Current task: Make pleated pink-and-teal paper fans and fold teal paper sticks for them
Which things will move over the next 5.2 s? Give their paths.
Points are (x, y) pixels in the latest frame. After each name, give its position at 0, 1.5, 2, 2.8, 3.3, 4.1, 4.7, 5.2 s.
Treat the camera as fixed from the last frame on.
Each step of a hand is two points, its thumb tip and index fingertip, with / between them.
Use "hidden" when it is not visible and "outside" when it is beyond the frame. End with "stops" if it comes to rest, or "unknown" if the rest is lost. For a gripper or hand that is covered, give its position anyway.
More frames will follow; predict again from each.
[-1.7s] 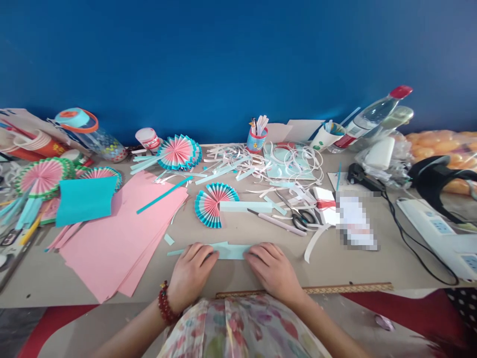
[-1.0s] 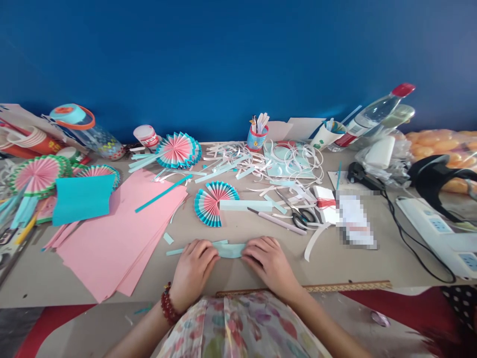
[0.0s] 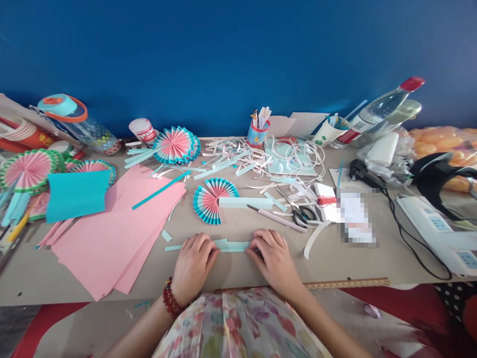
light teal folded paper strip: (233, 247) (235, 247) (234, 247) (218, 247) (217, 247) (216, 247) (216, 248) (223, 247)
thin light teal paper strip: (177, 248) (177, 248) (177, 248) (207, 240) (205, 240) (205, 240) (199, 234) (187, 239)
left hand: (217, 248)/(214, 253) (216, 248)/(214, 253) (216, 248)/(213, 252) (199, 248)/(200, 251) (195, 249)/(195, 252) (194, 249)/(195, 254) (190, 252)/(198, 243) (219, 288)/(221, 248)
right hand: (250, 247)/(253, 252) (255, 247)/(257, 252) (256, 248)/(249, 246) (243, 255)/(230, 254) stops

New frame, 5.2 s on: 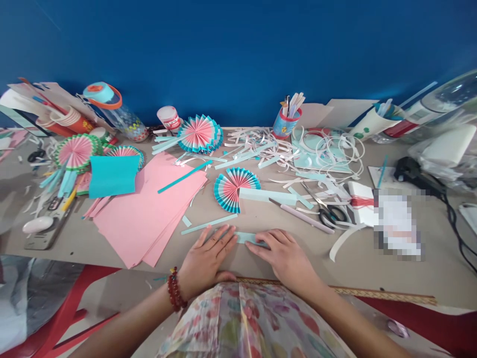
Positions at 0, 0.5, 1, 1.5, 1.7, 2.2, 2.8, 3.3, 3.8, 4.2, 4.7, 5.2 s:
light teal folded paper strip: (241, 238) (236, 237) (250, 237) (256, 239) (257, 238) (253, 239) (254, 238) (252, 239) (254, 240) (256, 238) (260, 238) (264, 238)
left hand: (236, 275)/(240, 238) (227, 270)/(228, 237) (244, 287)/(247, 241) (244, 282)/(247, 240) (243, 280)/(247, 241) (243, 272)/(248, 243) (260, 236)/(255, 238) (253, 244)/(253, 233) (242, 243)/(242, 246) (242, 243)/(251, 241) (251, 240)/(250, 244) (251, 238)/(250, 242)
right hand: (264, 248)/(249, 246) (262, 248)/(249, 246) (266, 253)/(253, 244) (285, 259)/(271, 248) (290, 262)/(276, 250) (269, 249)/(262, 238) (267, 257)/(267, 257) (266, 240)/(262, 240) (268, 245)/(266, 247) (270, 244)/(267, 247) (272, 244)/(271, 244) (280, 240)/(281, 243)

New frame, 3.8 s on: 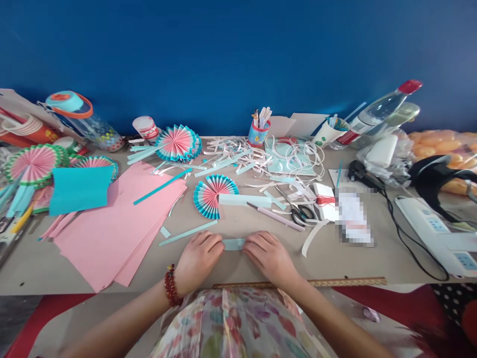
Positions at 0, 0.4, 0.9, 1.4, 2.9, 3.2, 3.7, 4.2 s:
light teal folded paper strip: (233, 245) (235, 243) (239, 242) (243, 242) (245, 241) (239, 240) (227, 242) (222, 244)
left hand: (222, 248)/(222, 252) (222, 248)/(231, 245) (231, 245)/(230, 249) (231, 243)/(230, 247) (230, 242)/(229, 247) (230, 242)/(230, 246) (208, 245)/(209, 248) (200, 246)/(200, 248)
right hand: (247, 248)/(245, 250) (249, 247)/(246, 250) (250, 246)/(250, 247) (257, 241)/(258, 245) (261, 241)/(257, 236) (252, 249)/(242, 245) stops

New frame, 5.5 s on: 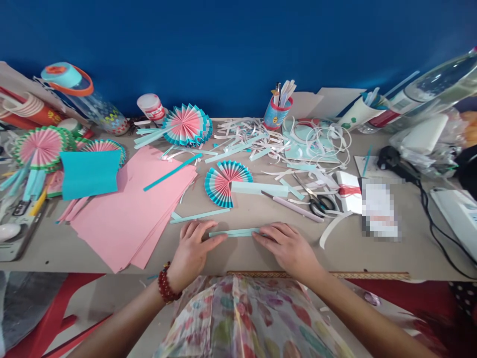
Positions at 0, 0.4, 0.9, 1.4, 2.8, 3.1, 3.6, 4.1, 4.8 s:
light teal folded paper strip: (236, 233) (239, 233) (244, 232) (249, 232) (246, 234) (249, 233) (241, 234) (242, 231) (238, 230)
left hand: (202, 239)/(225, 235) (210, 250)/(225, 235) (232, 262)/(240, 238) (245, 280)/(247, 229) (234, 279)/(237, 238) (235, 282)/(237, 238) (230, 238)/(234, 237) (229, 231)/(227, 235) (212, 229)/(215, 232)
right hand: (266, 239)/(255, 236) (266, 239)/(255, 237) (263, 242)/(254, 236) (264, 241)/(255, 236) (260, 247)/(252, 237) (288, 244)/(282, 237) (256, 236)/(255, 239) (257, 229)/(260, 231) (265, 228)/(264, 229)

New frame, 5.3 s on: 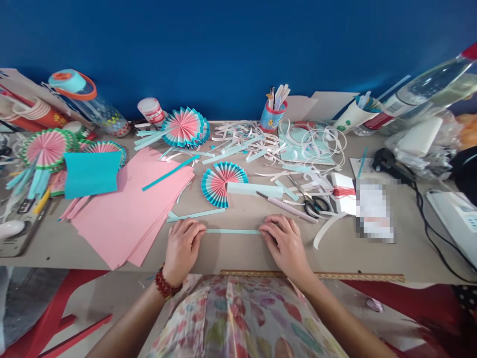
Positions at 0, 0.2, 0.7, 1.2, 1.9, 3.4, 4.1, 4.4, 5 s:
light teal folded paper strip: (233, 232) (228, 232) (246, 233) (239, 232) (224, 229) (211, 224) stops
pink-and-teal pleated paper fan: (224, 183) (224, 183) (224, 183) (224, 183) (224, 183) (207, 172) (232, 193) (233, 193) (238, 192)
left hand: (201, 230)/(206, 231) (198, 238)/(204, 235) (246, 280)/(247, 232) (222, 270)/(220, 231) (205, 250)/(211, 228) (183, 162)/(189, 164) (207, 177)/(215, 165) (214, 179)/(217, 169) (217, 191)/(219, 169)
right hand: (268, 230)/(260, 232) (269, 235)/(254, 232) (261, 240)/(250, 231) (269, 248)/(260, 230) (273, 232)/(262, 225) (269, 200)/(265, 184) (257, 183)/(252, 182) (253, 193)/(250, 181) (250, 191)/(249, 187)

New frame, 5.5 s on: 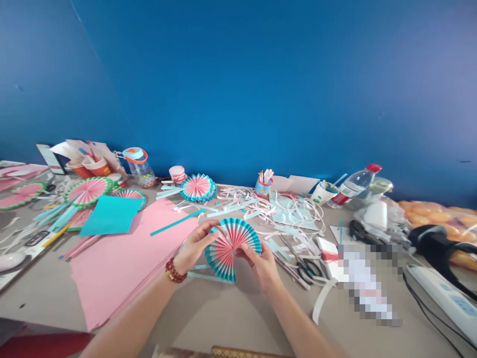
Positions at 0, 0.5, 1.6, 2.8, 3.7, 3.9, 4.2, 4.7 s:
pink-and-teal pleated paper fan: (233, 248) (240, 249) (232, 245) (248, 250) (244, 238) (241, 242) (237, 233) (226, 231)
left hand: (218, 233)/(220, 225) (225, 242)/(229, 234) (221, 241)/(221, 242) (247, 249)/(246, 246) (234, 234)/(233, 230) (235, 237)/(234, 232) (228, 228)/(228, 227) (221, 225)/(220, 225)
right hand: (243, 244)/(243, 242) (250, 238)/(250, 238) (247, 245)/(244, 243) (292, 245)/(284, 245) (257, 209)/(255, 211) (259, 209)/(255, 212) (259, 210)/(255, 213) (277, 202)/(272, 203)

